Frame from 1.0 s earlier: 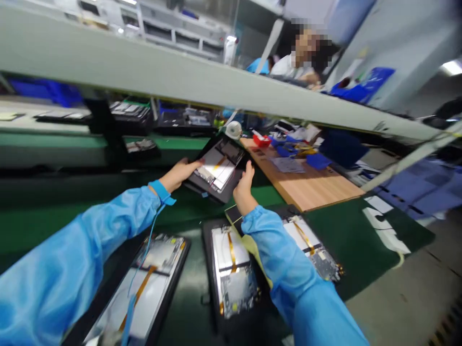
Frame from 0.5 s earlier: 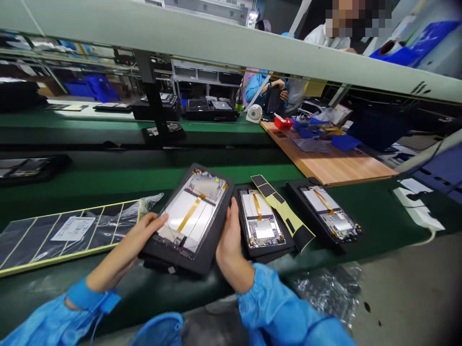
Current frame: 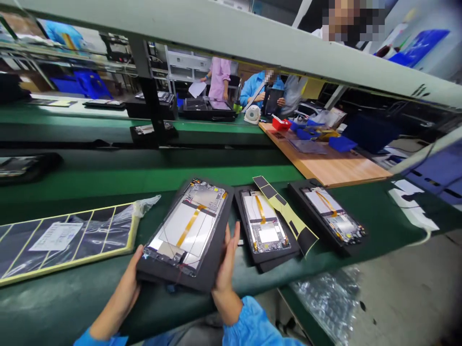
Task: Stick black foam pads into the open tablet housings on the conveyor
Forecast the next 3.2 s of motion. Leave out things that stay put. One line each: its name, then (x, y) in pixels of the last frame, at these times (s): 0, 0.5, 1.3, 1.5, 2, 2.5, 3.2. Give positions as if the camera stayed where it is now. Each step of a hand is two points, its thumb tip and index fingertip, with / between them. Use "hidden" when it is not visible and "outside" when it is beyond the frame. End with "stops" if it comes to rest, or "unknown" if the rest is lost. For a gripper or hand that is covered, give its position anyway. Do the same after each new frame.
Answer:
open tablet housing on black foam tray: (189, 229) (203, 222) stops
small black foam pad: hidden (263, 209) (227, 233) (226, 231) hidden hidden hidden
right hand: (238, 236)/(243, 222) (243, 238)/(263, 214) (217, 282)/(232, 240) (219, 271)/(232, 237) (233, 259)/(243, 232) (230, 266)/(234, 242) (216, 258)/(213, 232)

